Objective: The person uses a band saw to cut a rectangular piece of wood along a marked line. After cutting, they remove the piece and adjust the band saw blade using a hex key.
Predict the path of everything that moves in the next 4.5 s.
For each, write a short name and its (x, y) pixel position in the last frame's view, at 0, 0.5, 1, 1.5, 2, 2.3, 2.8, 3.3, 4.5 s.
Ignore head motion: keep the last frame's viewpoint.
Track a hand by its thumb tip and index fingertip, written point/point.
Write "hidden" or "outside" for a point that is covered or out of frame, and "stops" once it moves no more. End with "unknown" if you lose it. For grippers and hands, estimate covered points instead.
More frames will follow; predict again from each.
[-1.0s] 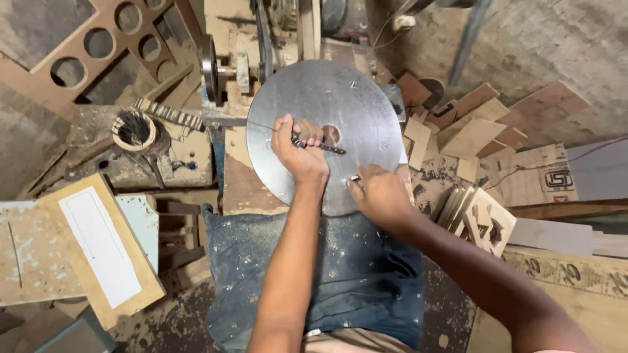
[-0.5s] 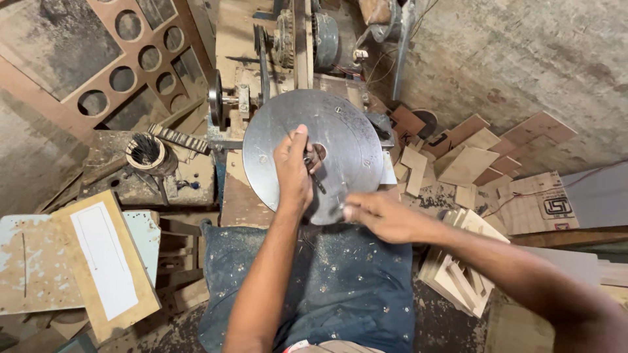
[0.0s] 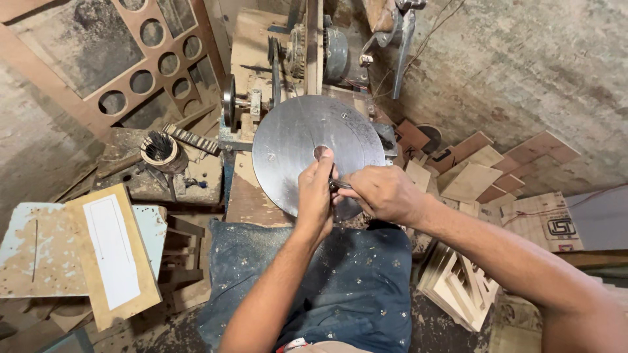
dark metal blade clamp with thin saw blade: (333, 184) (335, 186) (334, 191) (310, 162) (277, 170) (273, 178) (292, 179) (302, 195) (189, 207)
small hex key: (359, 201) (351, 198) (353, 210) (319, 168) (296, 181) (292, 192) (301, 202) hidden hidden
left hand: (325, 153)/(332, 176) (323, 156)/(332, 178) (334, 159)/(332, 179) (304, 139)/(306, 151) (253, 144)/(273, 161) (252, 153)/(271, 169) (292, 152)/(292, 169) (294, 157)/(287, 177) (188, 198)/(189, 210)
right hand: (340, 200)/(347, 185) (342, 200)/(360, 195) (333, 204)/(342, 191) (300, 179)/(327, 180) (274, 187)/(306, 182) (277, 199)/(302, 191) (295, 183)/(318, 209) (287, 202)/(307, 207) (278, 271)/(276, 248)

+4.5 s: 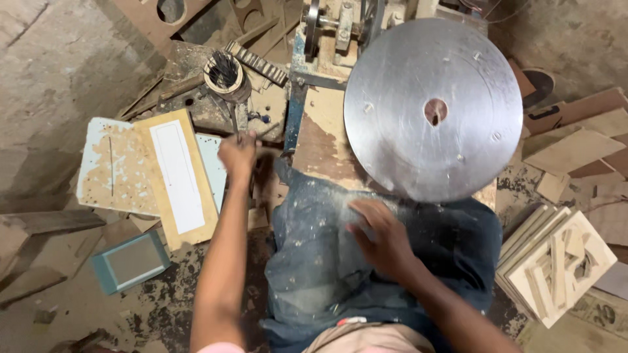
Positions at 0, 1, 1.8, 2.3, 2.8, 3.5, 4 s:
dark metal blade clamp with thin saw blade: (255, 138) (241, 142) (236, 142) (228, 263) (270, 281) hidden hidden
dark blue patterned cloth: (368, 265) (368, 265) (368, 265) (368, 265) (391, 281) (397, 241) (379, 203)
left hand: (254, 128)/(254, 141) (272, 111)/(263, 111) (270, 104)/(260, 105) (244, 223)/(240, 215) (284, 298)/(285, 277) (286, 273)/(277, 258) (267, 188)/(253, 187)
right hand: (350, 228)/(353, 203) (380, 200)/(386, 190) (395, 203)/(398, 195) (443, 249)/(448, 245) (427, 341)/(430, 315) (447, 254)/(454, 242) (433, 222)/(430, 208)

